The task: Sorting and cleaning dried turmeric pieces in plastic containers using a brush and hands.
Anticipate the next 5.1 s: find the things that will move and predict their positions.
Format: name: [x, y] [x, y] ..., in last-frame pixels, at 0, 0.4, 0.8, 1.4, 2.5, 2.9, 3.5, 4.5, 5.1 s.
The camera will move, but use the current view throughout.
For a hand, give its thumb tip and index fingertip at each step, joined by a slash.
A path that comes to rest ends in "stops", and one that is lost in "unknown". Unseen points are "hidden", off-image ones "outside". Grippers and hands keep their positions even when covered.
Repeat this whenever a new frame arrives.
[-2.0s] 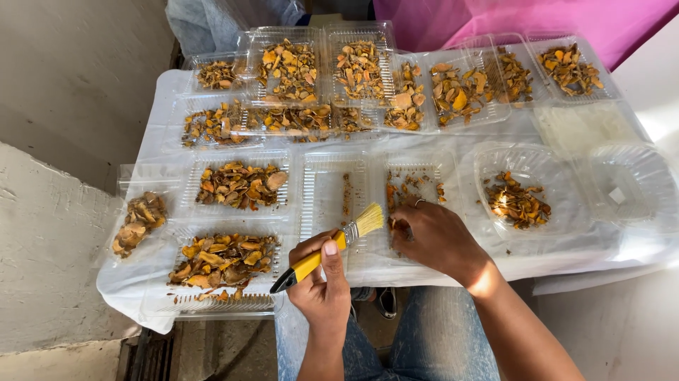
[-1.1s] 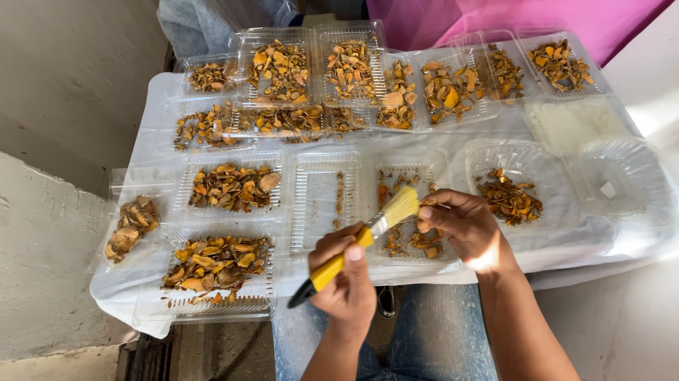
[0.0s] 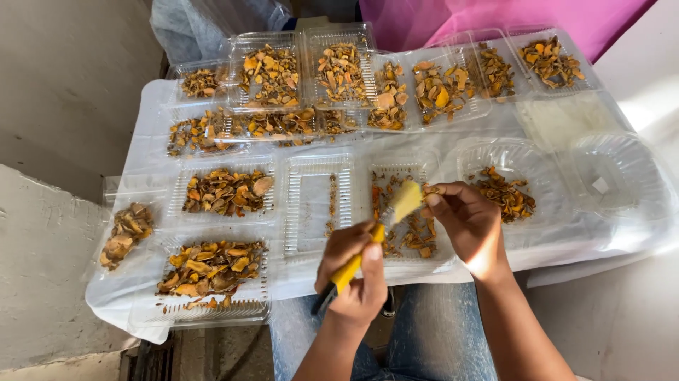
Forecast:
yellow-handled paintbrush: [369, 243] [330, 241] [309, 246] [303, 251] [371, 243] [365, 247] [323, 248] [372, 265] [373, 254]
dried turmeric piece: [425, 192] [526, 191] hidden hidden hidden hidden hidden hidden hidden
dried turmeric piece: hidden hidden hidden hidden [421, 205] [452, 196] hidden hidden hidden
left hand: [373, 252]/[368, 237] [335, 243]/[331, 235] [313, 249]/[306, 241] [307, 252]/[303, 244] [372, 251]/[370, 241] [376, 247]/[370, 239] [330, 249]/[326, 239] [379, 274]/[373, 263] [380, 258]/[375, 250]
right hand: [431, 202]/[430, 194] [542, 195]/[528, 182] [442, 196]/[439, 179] [382, 218]/[375, 212] [422, 211]/[413, 202] [460, 217]/[462, 199] [434, 203]/[425, 195] [417, 224]/[416, 210] [421, 217]/[419, 209]

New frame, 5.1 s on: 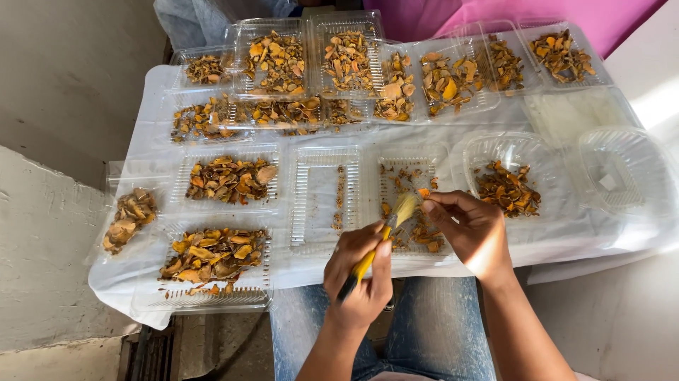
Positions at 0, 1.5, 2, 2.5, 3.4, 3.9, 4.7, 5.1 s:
yellow-handled paintbrush: [379, 242] [334, 246] [338, 247] [383, 238] [343, 234] [346, 232] [349, 233] [353, 233]
dried turmeric piece: hidden hidden [399, 212] [432, 190] [530, 175] hidden hidden hidden
left hand: [386, 247]/[381, 238] [340, 247]/[338, 241] [345, 247]/[342, 239] [386, 244]/[383, 235] [349, 236]/[345, 227] [352, 234]/[349, 226] [353, 233]/[352, 227] [358, 231]/[356, 226]
right hand: [427, 209]/[425, 200] [406, 225]/[390, 202] [409, 214]/[403, 212] [440, 199]/[438, 188] [538, 179]/[534, 169] [430, 232]/[430, 193] [417, 230]/[406, 213] [419, 226]/[420, 231]

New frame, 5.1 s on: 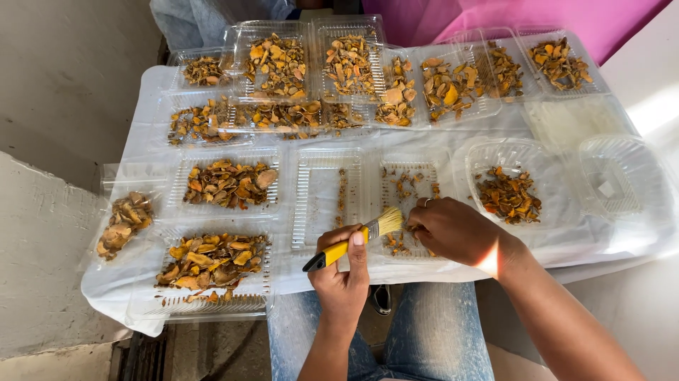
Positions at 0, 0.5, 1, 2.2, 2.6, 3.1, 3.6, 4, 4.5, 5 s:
yellow-handled paintbrush: [354, 239] [346, 240] [367, 240] [386, 241] [360, 237] [338, 235] stops
dried turmeric piece: hidden [415, 208] [428, 198] [442, 196] [526, 184] hidden hidden hidden hidden hidden
left hand: [360, 238]/[357, 233] [349, 244]/[350, 236] [371, 241]/[369, 232] [393, 242]/[392, 235] [366, 240]/[364, 231] [344, 238]/[341, 228] [345, 238]/[343, 227] [346, 239]/[343, 229] stops
right hand: [418, 231]/[419, 236] [421, 212]/[415, 208] [438, 198]/[434, 189] [453, 196]/[453, 183] [531, 186]/[531, 179] [428, 178]/[411, 162] [407, 209]/[396, 204] [395, 228]/[385, 222] [400, 233]/[391, 221] [405, 226]/[397, 220]

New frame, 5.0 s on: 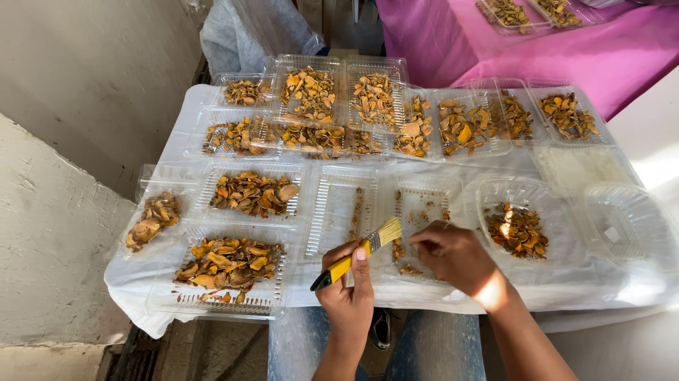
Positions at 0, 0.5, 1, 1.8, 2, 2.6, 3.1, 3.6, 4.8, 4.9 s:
yellow-handled paintbrush: [358, 252] [400, 255] [379, 251] [379, 255] [377, 255] [398, 270] [383, 262] stops
dried turmeric piece: hidden [440, 223] [478, 212] hidden hidden hidden hidden hidden hidden hidden
dried turmeric piece: hidden hidden hidden hidden hidden [443, 215] [480, 217] hidden hidden hidden
left hand: [363, 256]/[359, 247] [403, 262]/[399, 253] [386, 256]/[383, 244] [385, 255]/[383, 249] [383, 255]/[381, 248] [404, 280]/[400, 267] [391, 266]/[385, 259] [391, 262]/[388, 253] stops
right hand: [416, 250]/[408, 243] [447, 233]/[443, 215] [500, 220]/[492, 206] [453, 251]/[453, 250] [447, 249]/[448, 238] [441, 228]/[442, 225] [508, 226]/[506, 216] [460, 218]/[453, 200] [441, 271]/[465, 268] [432, 254]/[447, 262]

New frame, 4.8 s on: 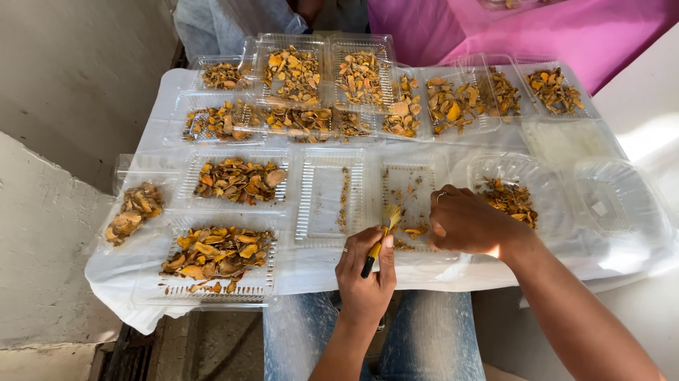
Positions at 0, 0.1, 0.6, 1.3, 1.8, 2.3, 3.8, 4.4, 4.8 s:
yellow-handled paintbrush: [381, 239] [379, 238] [369, 240] [338, 241] [337, 242] [378, 228] [362, 234] [362, 229] [357, 230]
dried turmeric piece: hidden hidden hidden hidden hidden [426, 209] [545, 157] hidden hidden
left hand: [390, 242]/[383, 234] [386, 241]/[380, 232] [375, 242]/[370, 232] [342, 245]/[337, 234] [341, 245]/[336, 236] [380, 236]/[375, 225] [367, 234]/[367, 228] [365, 231]/[365, 225] [356, 225]/[358, 223]
right hand: [433, 249]/[456, 245] [424, 232]/[439, 240] [406, 244]/[403, 229] [386, 237]/[389, 226] [394, 233]/[388, 229] [434, 208]/[430, 198] [535, 165]/[543, 152] [423, 240]/[431, 233] [421, 216]/[415, 218]

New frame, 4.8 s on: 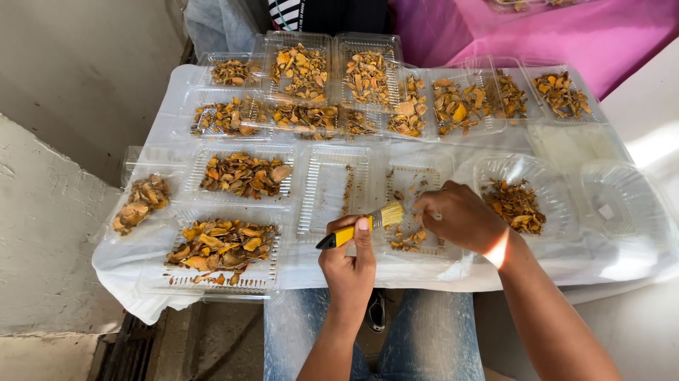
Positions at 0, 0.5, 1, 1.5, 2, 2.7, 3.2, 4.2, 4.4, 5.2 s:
yellow-handled paintbrush: [361, 225] [351, 227] [352, 227] [352, 227] [347, 229] [346, 229] [343, 230] [349, 230] [371, 232] [393, 222]
dried turmeric piece: hidden hidden hidden hidden hidden hidden hidden [415, 209] [427, 200] [431, 192]
left hand: [359, 221]/[362, 219] [350, 227]/[348, 221] [351, 226]/[349, 221] [351, 227]/[350, 221] [347, 232]/[347, 224] [345, 232]/[345, 223] [343, 234]/[343, 223] [350, 234]/[347, 225] [367, 244]/[361, 232] [397, 228]/[396, 219]
right hand: [425, 214]/[418, 216] [413, 223]/[396, 216] [395, 240]/[400, 216] [388, 244]/[400, 217] [401, 223]/[399, 221] [423, 233]/[400, 221] [415, 238]/[407, 224] [419, 211]/[414, 204] [429, 203]/[424, 191] [438, 199]/[431, 185]

